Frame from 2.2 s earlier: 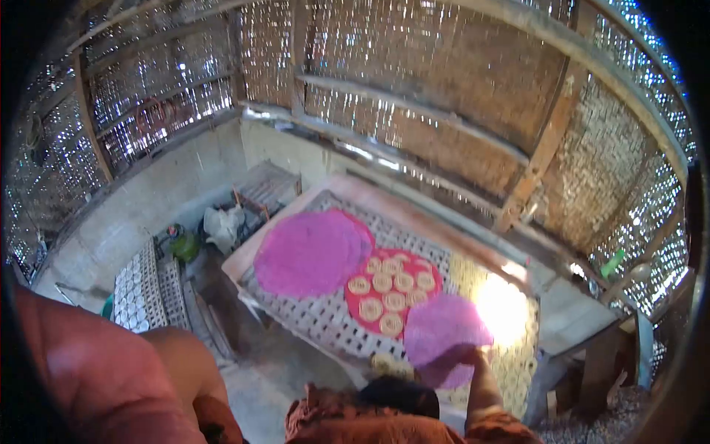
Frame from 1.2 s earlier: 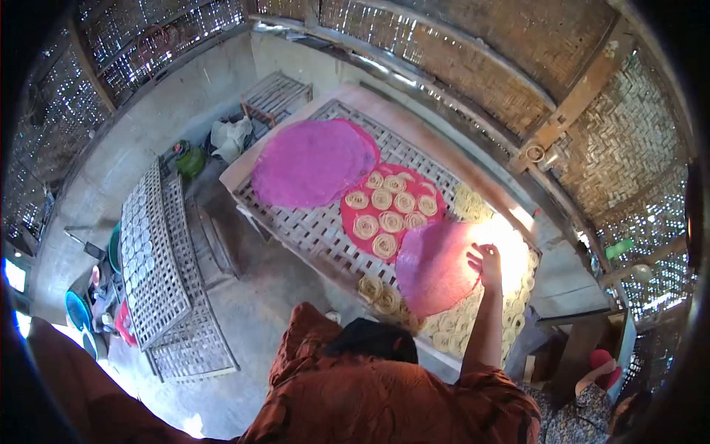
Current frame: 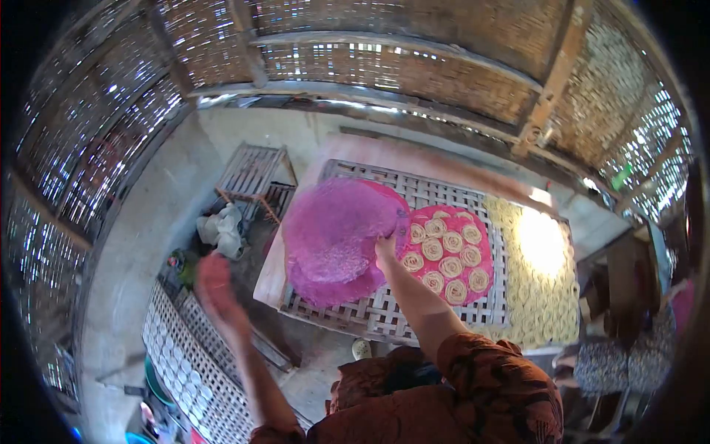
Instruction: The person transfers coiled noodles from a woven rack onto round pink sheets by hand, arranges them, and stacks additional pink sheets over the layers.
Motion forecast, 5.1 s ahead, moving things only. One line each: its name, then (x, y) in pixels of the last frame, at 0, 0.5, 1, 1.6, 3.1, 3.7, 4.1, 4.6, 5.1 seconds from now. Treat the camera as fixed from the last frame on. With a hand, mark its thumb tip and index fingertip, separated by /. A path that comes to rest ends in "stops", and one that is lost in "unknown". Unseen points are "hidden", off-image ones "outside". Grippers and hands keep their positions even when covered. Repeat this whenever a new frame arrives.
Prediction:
coiled noodle nest: (455, 291) (455, 291) (461, 293) (509, 316) hidden hidden hidden hidden hidden
coiled noodle nest: (433, 282) (433, 282) (433, 284) (481, 314) hidden hidden hidden hidden hidden
coiled noodle nest: (470, 255) (470, 255) (470, 255) (470, 255) (494, 268) (520, 257) hidden hidden hidden
coiled noodle nest: (450, 266) (450, 266) (450, 266) (450, 266) hidden (453, 269) (470, 273) (503, 252) hidden
coiled noodle nest: (472, 233) (472, 233) (472, 233) (472, 233) (472, 233) (472, 233) (472, 233) (472, 233) (500, 239)
left hand: (218, 289)/(211, 263) (391, 280)/(393, 266) (437, 279)/(434, 272) (487, 306)/(487, 305) (502, 264)/(498, 263) (469, 267)/(473, 256) (476, 269)/(475, 260) (467, 232)/(465, 225) (498, 242)/(498, 233)
right hand: (379, 232)/(387, 226) (461, 275)/(462, 273) (470, 291)/(476, 285) (503, 319)/(502, 312) (508, 283)/(511, 277) (522, 260)/(523, 257) (490, 270)/(488, 263) (506, 251)/(506, 245) (503, 239)/(499, 240)

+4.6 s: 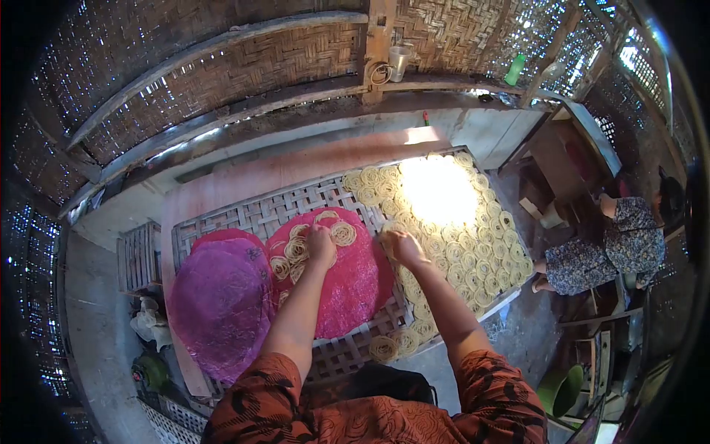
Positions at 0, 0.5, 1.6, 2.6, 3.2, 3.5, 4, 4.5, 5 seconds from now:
round pink mesh sheet: (335, 272) (335, 272) (335, 272) (335, 272) (335, 272) (335, 272) (335, 272) (328, 273) (315, 254)
coiled noodle nest: (343, 233) (376, 227) hidden hidden hidden hidden hidden hidden hidden
coiled noodle nest: (285, 300) (285, 300) (416, 303) hidden hidden hidden hidden hidden hidden
coiled noodle nest: (298, 273) (298, 273) (298, 273) (396, 298) hidden hidden hidden hidden hidden
left hand: (333, 238)/(328, 230) (370, 239)/(366, 228) (301, 276)/(295, 265) (304, 307)/(302, 291) (295, 314)/(292, 303) (286, 306)/(282, 299) (338, 352)/(336, 334) (329, 343)/(326, 330) (282, 293)/(282, 291)
right hand: (391, 237)/(389, 229) (378, 228)/(374, 230) (414, 297)/(411, 294) (394, 296)/(394, 292) (371, 313)/(370, 307) (342, 330)/(341, 333) (380, 321)/(378, 317) (363, 347)/(358, 339) (386, 339)/(383, 332)

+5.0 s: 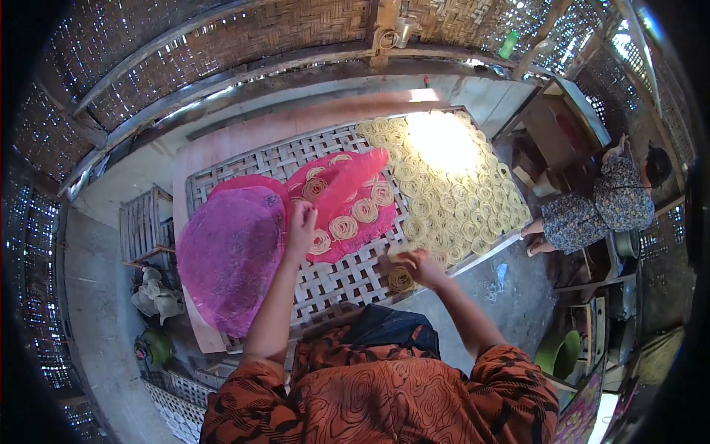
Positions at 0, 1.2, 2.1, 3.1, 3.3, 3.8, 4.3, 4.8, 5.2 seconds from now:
round pink mesh sheet: (336, 186) (222, 269) (284, 255) (295, 295) (285, 292) (270, 299) (285, 288) (246, 274) (242, 288)
round pink mesh sheet: (355, 222) (355, 222) (355, 222) (355, 222) (355, 222) (355, 222) (355, 222) (355, 222) (327, 207)
coiled noodle nest: (314, 189) hidden (275, 239) (318, 239) (377, 246) hidden hidden hidden hidden
coiled noodle nest: hidden hidden (257, 259) (253, 257) (235, 255) (301, 264) (397, 233) (394, 239) hidden
left hand: (313, 211)/(313, 209) (206, 311)/(198, 311) (268, 306)/(274, 298) (250, 266)/(246, 261) (228, 259)/(224, 258) (289, 256)/(288, 249) (241, 272)/(227, 262) (193, 260)/(188, 256) (238, 294)/(219, 278)
right hand: (407, 262)/(404, 254) (298, 203)/(291, 198) (393, 289)/(381, 282) (319, 239)/(317, 239) (367, 247)/(365, 248) (372, 264)/(368, 253) (403, 227)/(403, 225) (341, 259)/(334, 245) (325, 264)/(322, 254)

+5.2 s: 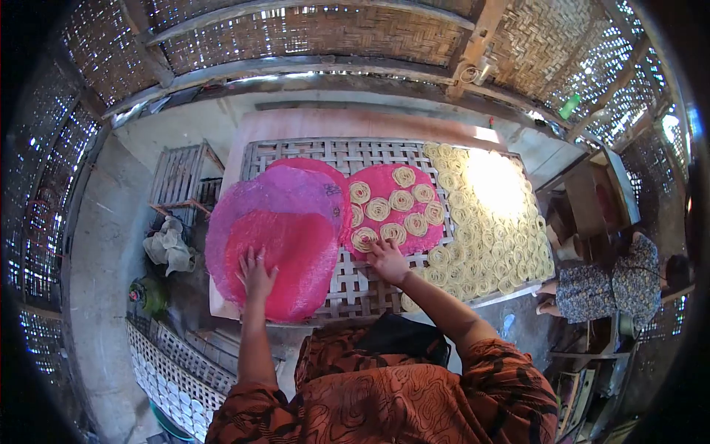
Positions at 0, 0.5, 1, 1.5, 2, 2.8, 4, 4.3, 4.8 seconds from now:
round pink mesh sheet: (280, 263) (277, 238) (254, 237) stops
round pink mesh sheet: (394, 209) (387, 197) (330, 245) (329, 252) (322, 258) stops
coiled noodle nest: (358, 192) (337, 205) (315, 219) (293, 233) (405, 234) hidden hidden hidden hidden
coiled noodle nest: (354, 215) hidden hidden hidden hidden (440, 242) (442, 237) (442, 243) hidden
coiled noodle nest: (364, 239) (364, 239) (364, 239) (364, 239) (364, 239) (364, 239) (364, 239) (364, 239) (378, 252)
coiled noodle nest: (377, 209) (347, 229) (312, 252) (310, 255) stops
coiled noodle nest: (401, 200) (372, 218) (338, 240) (333, 246) stops
coiled noodle nest: (393, 233) (393, 233) (393, 233) (393, 233) (393, 233) (341, 293) (327, 285) stops
coiled noodle nest: (416, 224) (386, 245) (356, 265) (354, 268) stops
coiled noodle nest: (434, 213) (406, 231) (377, 250) stops
coiled noodle nest: (423, 193) (395, 211) (366, 229) (360, 232) stops
coiled noodle nest: (404, 176) (375, 193) (343, 211) (338, 216) stops
left hand: (274, 268)/(260, 246) (274, 240)/(257, 220) (274, 269)/(278, 263) (282, 269)/(283, 266) (273, 283)/(261, 273) (344, 281)/(345, 278) (275, 293)/(262, 282) (283, 298)/(278, 295) (283, 291)/(283, 285)
right hand: (371, 263)/(371, 252) (411, 195)/(407, 197) (309, 290)/(300, 276) (289, 258)/(291, 251) (401, 233)/(396, 230) (442, 235)/(438, 234) (449, 232)/(448, 228) (408, 245)/(406, 238) (387, 245)/(384, 240)

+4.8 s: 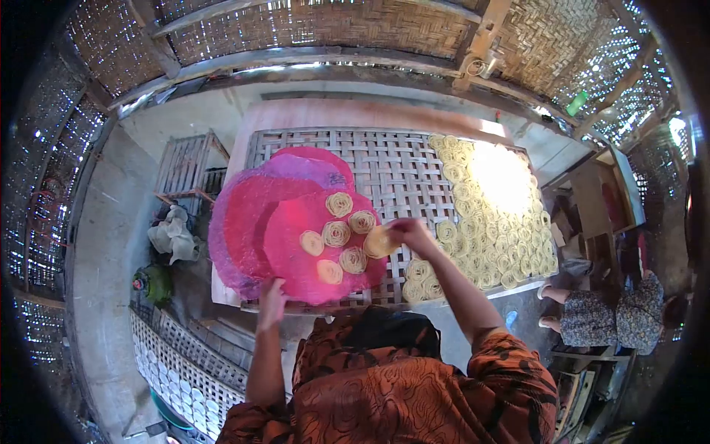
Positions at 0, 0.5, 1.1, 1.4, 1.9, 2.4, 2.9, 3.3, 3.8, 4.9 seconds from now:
round pink mesh sheet: (324, 244) (331, 245) (335, 243) (336, 243) (334, 243) (337, 244) (340, 238) (347, 237) (343, 239) (331, 243)
coiled noodle nest: (380, 241) (444, 232) hidden hidden hidden hidden hidden hidden hidden hidden
coiled noodle nest: (312, 242) (312, 242) (428, 212) (438, 204) (461, 207) hidden hidden hidden hidden hidden
coiled noodle nest: (336, 233) (336, 233) (404, 224) (411, 219) (437, 210) (437, 210) hidden hidden hidden hidden
coiled noodle nest: (330, 271) (330, 271) (330, 271) (330, 271) (330, 271) (330, 271) (444, 207) (445, 201) hidden hidden
coiled noodle nest: (353, 260) (353, 260) (353, 260) (353, 260) (353, 260) (353, 260) (353, 260) (353, 260) (419, 209) (433, 190)
coiled noodle nest: (378, 243) (378, 243) (378, 243) (378, 243) (378, 243) (378, 243) (378, 243) (378, 243) (394, 229) (390, 220)
left hand: (284, 277)/(284, 272) (301, 248)/(299, 244) (302, 244)/(299, 241) (309, 244)/(304, 243) (307, 260)/(296, 252) (324, 276)/(322, 268) (329, 262)/(331, 254) (349, 262)/(345, 256) (337, 258)/(336, 253) (323, 251)/(316, 246)
right hand: (389, 234)/(386, 229) (411, 226)/(415, 218) (431, 208)/(428, 204) (448, 196)/(446, 196) (471, 203)/(469, 198) (456, 219)/(454, 214) (452, 202)/(447, 201) (454, 210)/(453, 195) (434, 195)/(432, 192) (405, 212)/(406, 207)

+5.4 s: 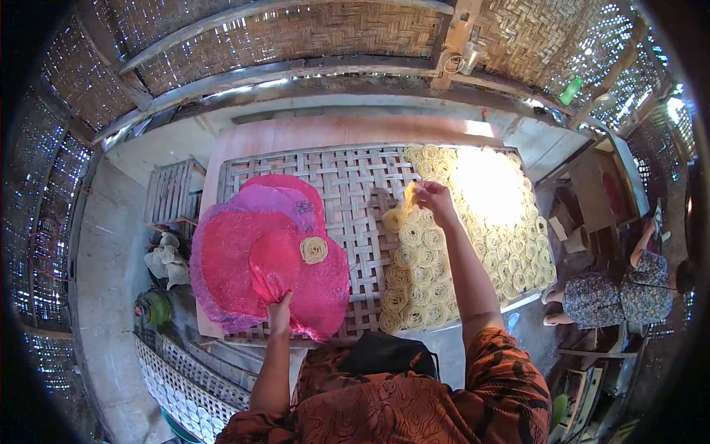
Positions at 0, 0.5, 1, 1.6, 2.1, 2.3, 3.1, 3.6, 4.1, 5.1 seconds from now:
round purple mesh sheet: (197, 264) (197, 264) (197, 264) (197, 264) (197, 264) (197, 264) (197, 264) (197, 264) (197, 264) (238, 304)
round pink mesh sheet: (233, 261) (233, 261) (233, 261) (233, 261) (233, 261) (233, 261) (233, 261) (233, 261) (233, 261) (261, 246)
round pink mesh sheet: (300, 281) (299, 279) (299, 278) (301, 281) (303, 278) (318, 262) (280, 251) (242, 263) (246, 261) (261, 240)
coiled noodle nest: (412, 196) (423, 198) (425, 201) hidden hidden hidden hidden hidden hidden hidden
coiled noodle nest: (395, 218) (401, 186) (405, 185) (404, 183) (416, 182) (415, 179) hidden hidden hidden hidden
coiled noodle nest: (313, 250) (313, 250) (313, 250) (313, 250) (313, 250) (320, 242) (339, 248) (397, 193) stops
left hand: (291, 292)/(285, 287) (290, 291)/(284, 284) (289, 290)/(285, 284) (290, 296)/(284, 293) (291, 289)/(289, 285) (304, 271)/(308, 265) (262, 270)/(269, 263) (219, 286)/(210, 282) (215, 287)/(196, 287) (225, 256)/(200, 243)
right hand: (417, 188)/(415, 186) (429, 190)/(432, 187) (433, 199)/(435, 194) (408, 175)/(409, 175) (420, 177)/(424, 172) (351, 228)/(347, 217) (341, 239)/(339, 230) (405, 183)/(406, 178) (369, 237)/(366, 233) (417, 295)/(417, 290)

